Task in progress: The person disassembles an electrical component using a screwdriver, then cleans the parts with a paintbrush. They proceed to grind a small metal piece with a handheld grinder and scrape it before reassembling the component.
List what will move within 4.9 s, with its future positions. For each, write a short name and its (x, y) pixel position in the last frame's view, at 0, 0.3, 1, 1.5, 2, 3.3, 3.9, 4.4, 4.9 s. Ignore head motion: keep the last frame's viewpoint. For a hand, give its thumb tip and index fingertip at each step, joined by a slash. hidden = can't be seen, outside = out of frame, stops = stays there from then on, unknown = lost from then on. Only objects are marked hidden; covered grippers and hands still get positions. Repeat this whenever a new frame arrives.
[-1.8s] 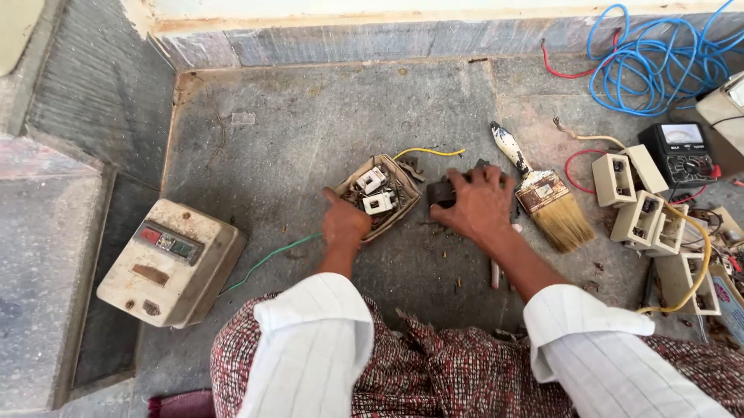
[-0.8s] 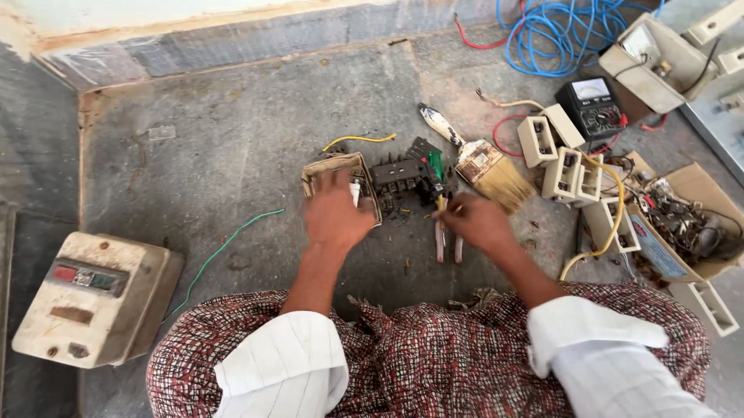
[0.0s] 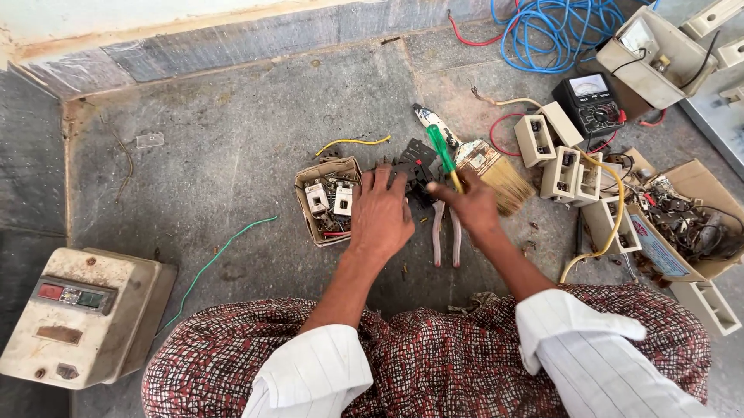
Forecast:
black contactor block: (403, 178) (393, 176) (387, 194) (392, 187) (396, 188) (402, 194) (399, 195) (397, 195) (387, 187)
green-handled screwdriver: (445, 158) (443, 154) (393, 191) (518, 168) (493, 206) (483, 217) (480, 214) (478, 201) (467, 183)
left hand: (400, 208)/(400, 176) (410, 209)/(407, 196) (355, 172)/(380, 161) (368, 172)/(392, 175) (376, 167)/(390, 171) (380, 164)/(397, 170) (380, 164)/(394, 169) (379, 163)/(394, 170) (371, 157)/(381, 168)
right hand: (436, 188)/(450, 183) (425, 193)/(446, 196) (394, 224)/(405, 186) (502, 167)/(479, 181) (445, 198)/(434, 192) (432, 202)/(430, 198) (430, 205)/(430, 203) (431, 195)/(427, 195) (420, 181)/(415, 181)

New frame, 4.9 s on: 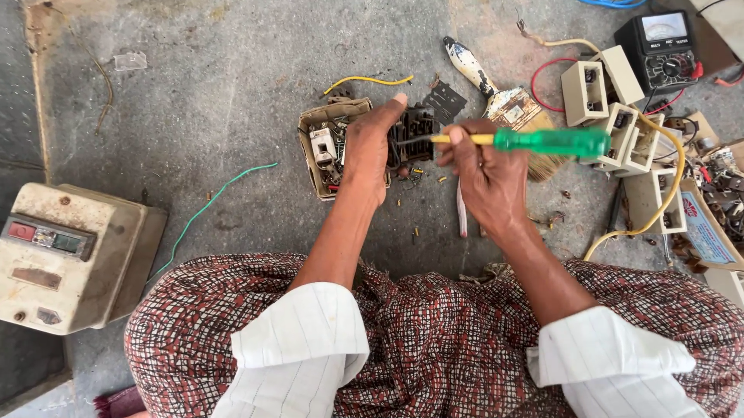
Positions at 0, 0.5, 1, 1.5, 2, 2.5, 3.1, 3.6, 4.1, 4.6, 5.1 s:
green-handled screwdriver: (514, 140) (502, 132) (519, 119) (537, 134) (521, 141) (506, 151) (509, 152) (516, 141) (515, 128) (534, 129) (516, 136)
left hand: (399, 98)/(408, 114) (389, 86)/(400, 100) (395, 92)/(404, 100) (390, 91)/(397, 97) (393, 95)/(392, 95) (390, 92)/(396, 93) (399, 97)/(404, 101) (398, 95)/(404, 98) (390, 96)/(393, 99) (382, 89)/(390, 98) (383, 90)/(389, 98)
right hand: (456, 132)/(449, 133) (442, 126)/(436, 134) (456, 119)/(445, 128) (479, 125)/(466, 130) (459, 132)/(454, 137) (450, 136)/(447, 142) (452, 135)/(449, 143) (458, 131)/(453, 136) (455, 125)/(448, 132) (475, 122)/(465, 126) (458, 132)/(453, 133)

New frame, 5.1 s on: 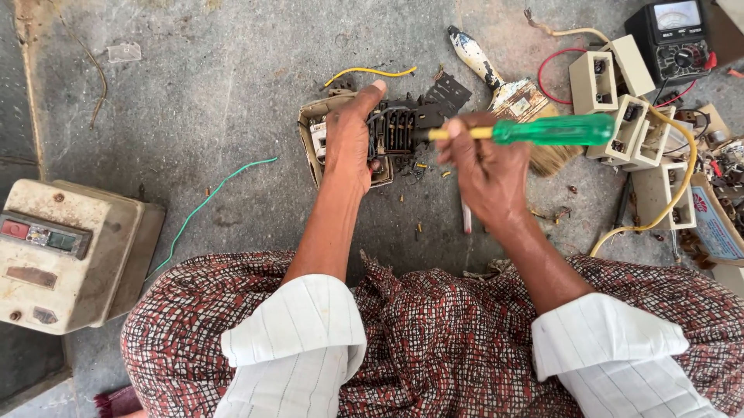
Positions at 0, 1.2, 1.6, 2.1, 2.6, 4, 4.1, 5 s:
green-handled screwdriver: (513, 132) (512, 137) (512, 132) (519, 136) (518, 136) (525, 132) (511, 159) (524, 139)

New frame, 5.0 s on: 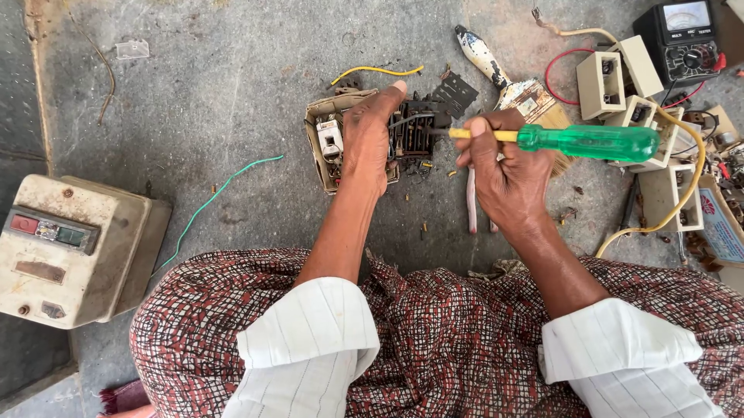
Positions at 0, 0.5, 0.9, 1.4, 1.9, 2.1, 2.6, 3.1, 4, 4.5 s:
green-handled screwdriver: (538, 138) (530, 138) (518, 142) (520, 146) (531, 145) (529, 143) (524, 145) (517, 155) (524, 158) (527, 144)
left hand: (398, 89)/(406, 95) (404, 87)/(410, 97) (401, 86)/(411, 96) (412, 90)/(422, 106) (411, 91)/(420, 104) (410, 91)/(421, 100) (405, 88)/(414, 96) (409, 97)/(413, 101) (402, 95)/(410, 99) (412, 97)/(420, 108)
right hand: (477, 125)/(472, 131) (471, 126)/(468, 130) (459, 135)/(458, 137) (463, 134)/(464, 136) (475, 127)/(470, 136) (468, 131)/(467, 137) (466, 138)/(463, 145) (463, 135)/(459, 140) (463, 142)/(456, 143) (466, 134)/(462, 135)

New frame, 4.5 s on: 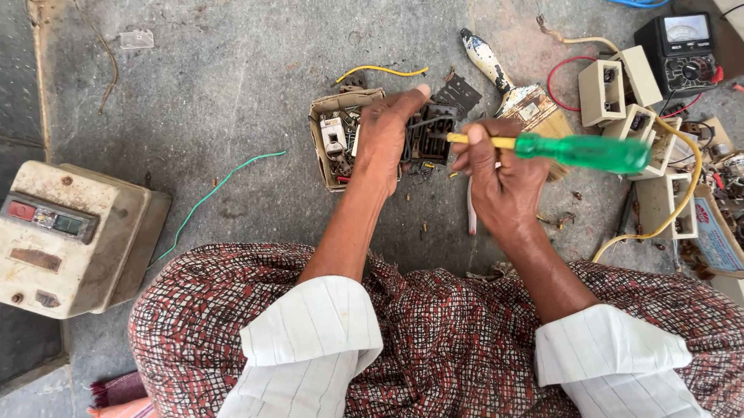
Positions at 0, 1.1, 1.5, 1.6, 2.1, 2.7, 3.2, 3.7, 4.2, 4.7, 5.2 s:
green-handled screwdriver: (535, 146) (523, 159) (518, 163) (520, 169) (527, 163) (522, 157) (574, 144) (551, 150) (534, 161) (520, 177) (512, 181)
right hand: (473, 134)/(469, 135) (466, 148)/(461, 146) (461, 152)/(457, 153) (462, 153)/(458, 151) (468, 146)/(463, 147) (469, 143)/(461, 146) (507, 128)/(493, 129) (489, 135)/(476, 132) (473, 143)/(468, 138) (461, 152)/(461, 151) (458, 152)/(459, 154)

